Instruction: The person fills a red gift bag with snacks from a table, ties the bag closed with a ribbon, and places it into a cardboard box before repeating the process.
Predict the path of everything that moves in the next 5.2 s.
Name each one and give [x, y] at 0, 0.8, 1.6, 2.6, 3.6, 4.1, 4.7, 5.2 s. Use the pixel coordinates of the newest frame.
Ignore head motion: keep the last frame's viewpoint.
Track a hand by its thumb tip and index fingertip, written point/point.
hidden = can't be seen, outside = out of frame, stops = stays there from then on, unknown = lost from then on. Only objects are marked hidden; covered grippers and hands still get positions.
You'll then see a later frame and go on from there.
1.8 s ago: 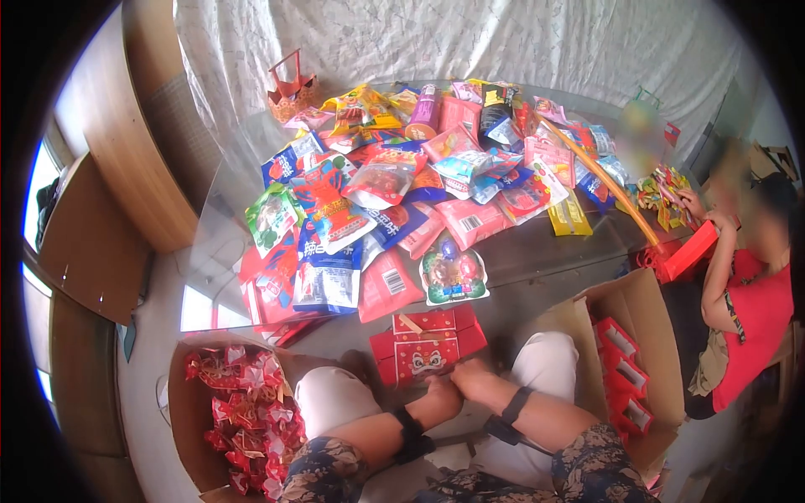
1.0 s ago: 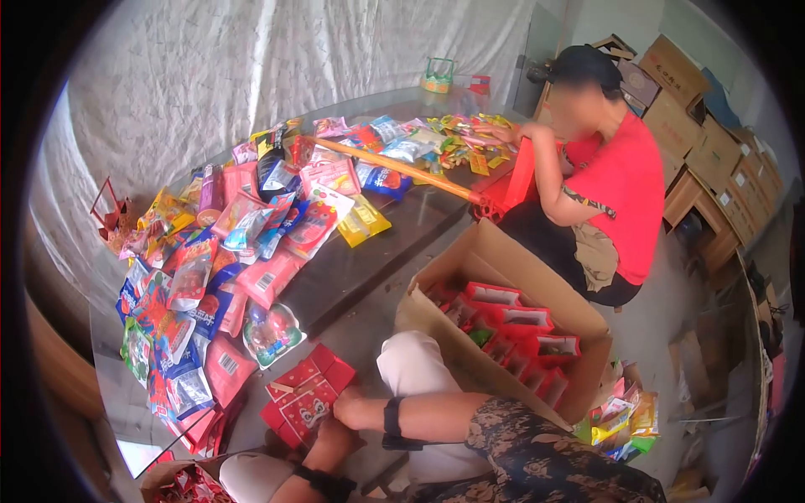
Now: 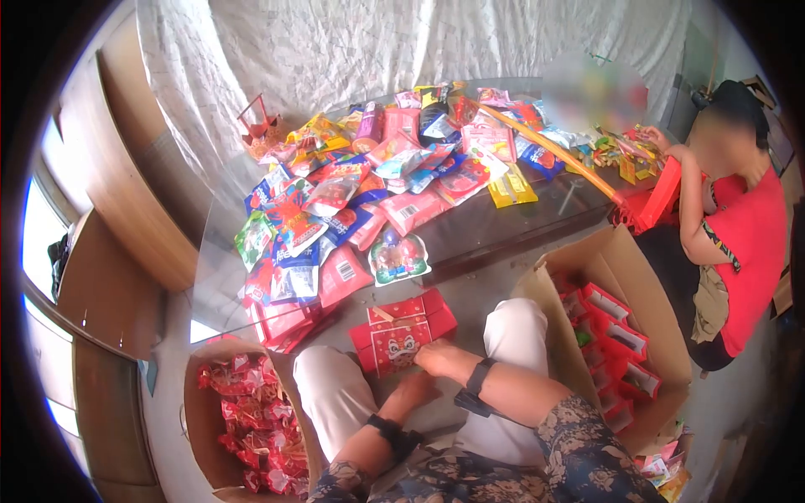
left hand: [437, 395]/[433, 379] [439, 409]/[439, 396] [447, 375]/[444, 376] [463, 386]/[460, 358] [461, 387]/[457, 359] stops
right hand: [427, 364]/[422, 361] [435, 373]/[433, 363] [412, 363]/[417, 361] [433, 386]/[429, 381] [430, 387]/[425, 379] [428, 389]/[424, 379] stops

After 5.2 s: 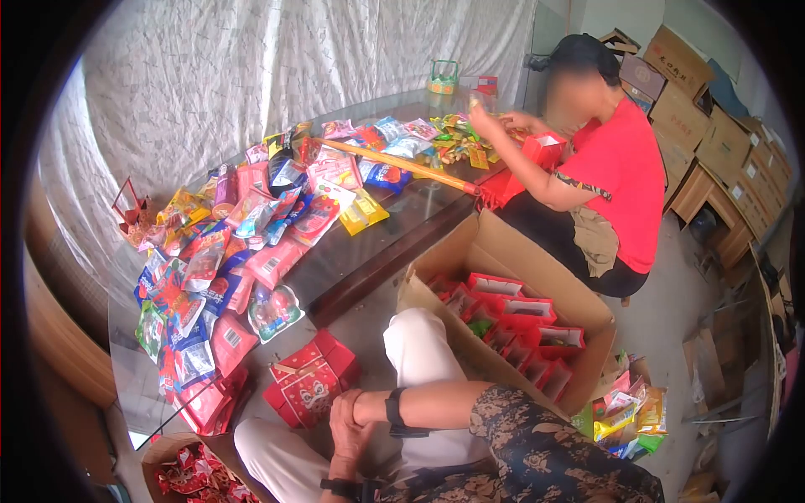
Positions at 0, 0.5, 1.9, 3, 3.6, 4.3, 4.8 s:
left hand: [377, 414]/[359, 392] [378, 415]/[360, 392] [344, 402]/[355, 394] [350, 408]/[364, 404] [338, 401]/[339, 393] [296, 391]/[289, 388] [297, 393]/[296, 391]
right hand: [354, 424]/[348, 422] [356, 422]/[351, 422] [356, 422]/[356, 422] [357, 436]/[355, 431] [359, 432]/[357, 424] [344, 419]/[342, 413] [314, 372]/[312, 365]

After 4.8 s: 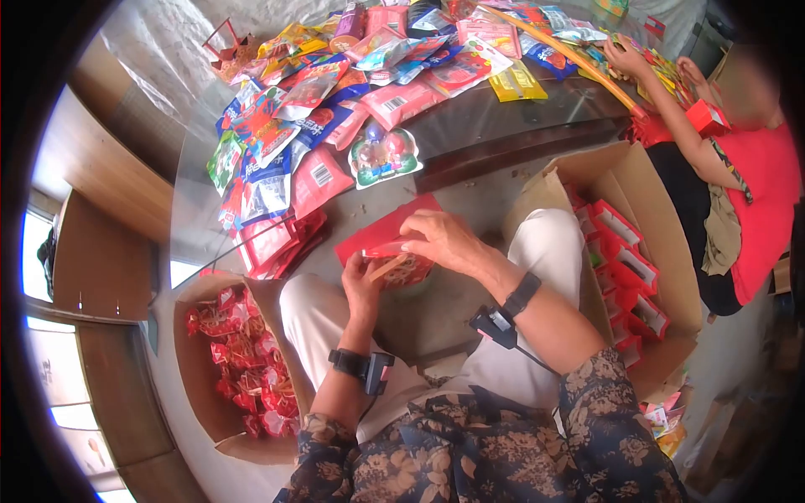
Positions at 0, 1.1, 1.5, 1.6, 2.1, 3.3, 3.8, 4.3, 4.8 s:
red lion-print gift bag: [398, 263] [413, 269] [404, 312] [409, 327] [390, 329] [412, 339] [465, 350] [458, 308] [402, 246]
left hand: [376, 256]/[376, 253] [396, 306]/[400, 300] [386, 320]/[393, 309] [387, 323]/[394, 311] [390, 353]/[399, 341] [392, 353]/[385, 348] [420, 357]/[413, 354] [411, 318]/[408, 309] [403, 251]/[409, 236]
right hand: [410, 239]/[411, 230] [416, 233]/[420, 234] [412, 268]/[408, 267] [406, 289]/[402, 289] [397, 312]/[393, 321] [418, 282]/[407, 273] [453, 242]/[441, 241] [455, 237]/[448, 236] [482, 187]/[471, 183]

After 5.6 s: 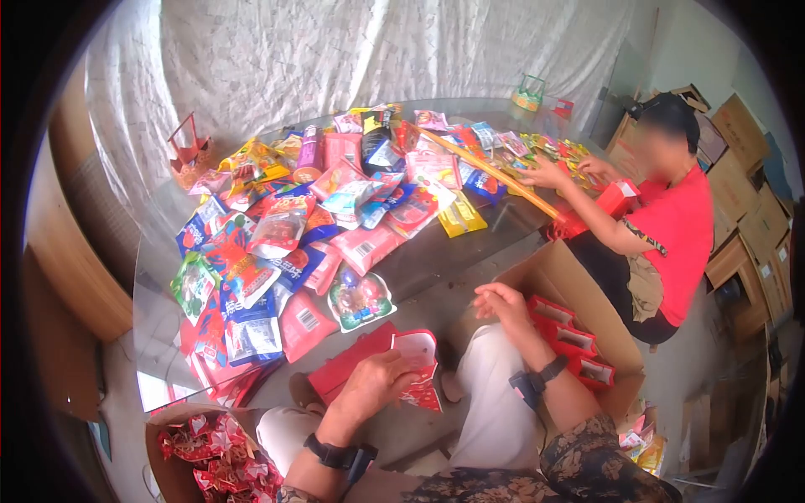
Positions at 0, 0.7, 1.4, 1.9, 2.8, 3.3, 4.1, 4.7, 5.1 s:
right hand: [487, 293]/[478, 292] [489, 290]/[479, 289] [476, 291]/[466, 290] [389, 240]/[386, 220] [346, 233]/[340, 223] [394, 213]/[393, 204] [374, 237]/[372, 230] [379, 237]/[373, 230] [395, 233]/[403, 207]

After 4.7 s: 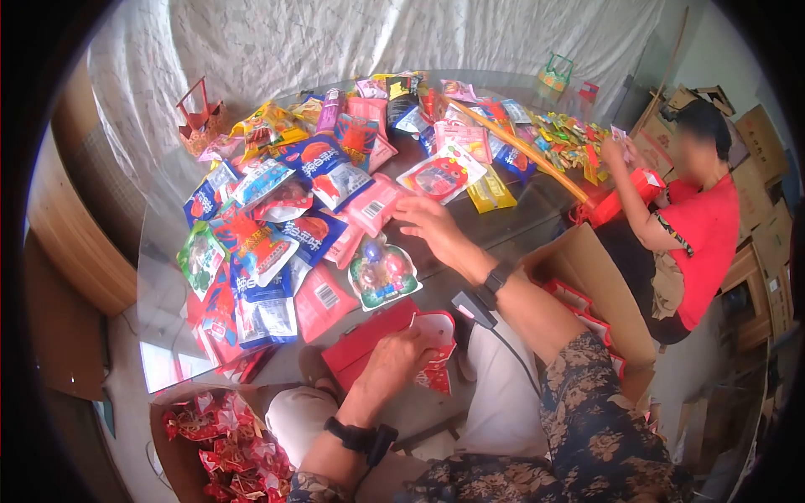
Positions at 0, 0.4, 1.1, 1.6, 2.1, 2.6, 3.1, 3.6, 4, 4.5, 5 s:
red lion-print gift bag: [434, 350] [436, 349] [440, 346] [445, 336] [443, 334] [445, 330] stops
white snack pouch with red monster: [441, 175] [444, 172] [446, 152] [368, 187] stops
flat pale pink snack pouch: [462, 141] [462, 141] [462, 141] [462, 141] [463, 141] [407, 131] [406, 134] [429, 121] stops
clear white snack pouch with red logo: hidden hidden hidden hidden [471, 112] [471, 112] [471, 112] [471, 112] [471, 111] [456, 90] [379, 152]
blue and white snack pouch: hidden hidden hidden [435, 143] [435, 143] [395, 119] [389, 124] stops
left hand: [432, 352]/[436, 343] [431, 355]/[440, 340] [436, 352]/[443, 339] [445, 345]/[452, 333] [441, 342]/[448, 330] [444, 338]/[450, 328] [440, 336]/[446, 326] stops
right hand: [408, 209]/[400, 202] [423, 206]/[432, 179] [453, 172]/[457, 172] [423, 176]/[418, 160] [483, 155]/[490, 141] [411, 163]/[413, 144] [417, 161]/[413, 144] [456, 158]/[457, 147] [459, 153]/[469, 137] [454, 130]/[454, 112] [431, 134]/[433, 119]

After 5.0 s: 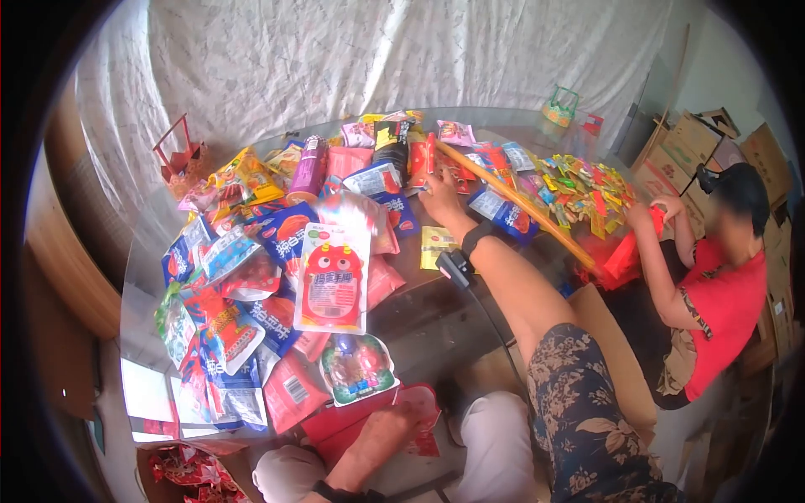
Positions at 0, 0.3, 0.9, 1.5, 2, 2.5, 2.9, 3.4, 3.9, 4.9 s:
red lion-print gift bag: [423, 160] [424, 157] [523, 262] [530, 269] [541, 263] stops
clear white snack pouch with red logo: [348, 214] [348, 214] [348, 214] [348, 214] [348, 214] [348, 214] [348, 214] [348, 214] [348, 214] [379, 202]
left hand: [419, 424]/[428, 413] [416, 424]/[425, 413] [418, 428]/[425, 418] [416, 431]/[418, 420] [418, 425]/[422, 419] [418, 423]/[419, 414] [415, 425]/[423, 412] [412, 424]/[415, 415] [421, 427]/[422, 417] [415, 430]/[414, 423]
right hand: [420, 193]/[423, 174] [431, 175]/[433, 160] [569, 264]/[563, 256] [562, 271]/[560, 256] [474, 229]/[470, 212] [428, 202]/[429, 182] [435, 206]/[431, 204] [425, 293]/[417, 288] [421, 394]/[412, 389] [399, 225]/[404, 200]

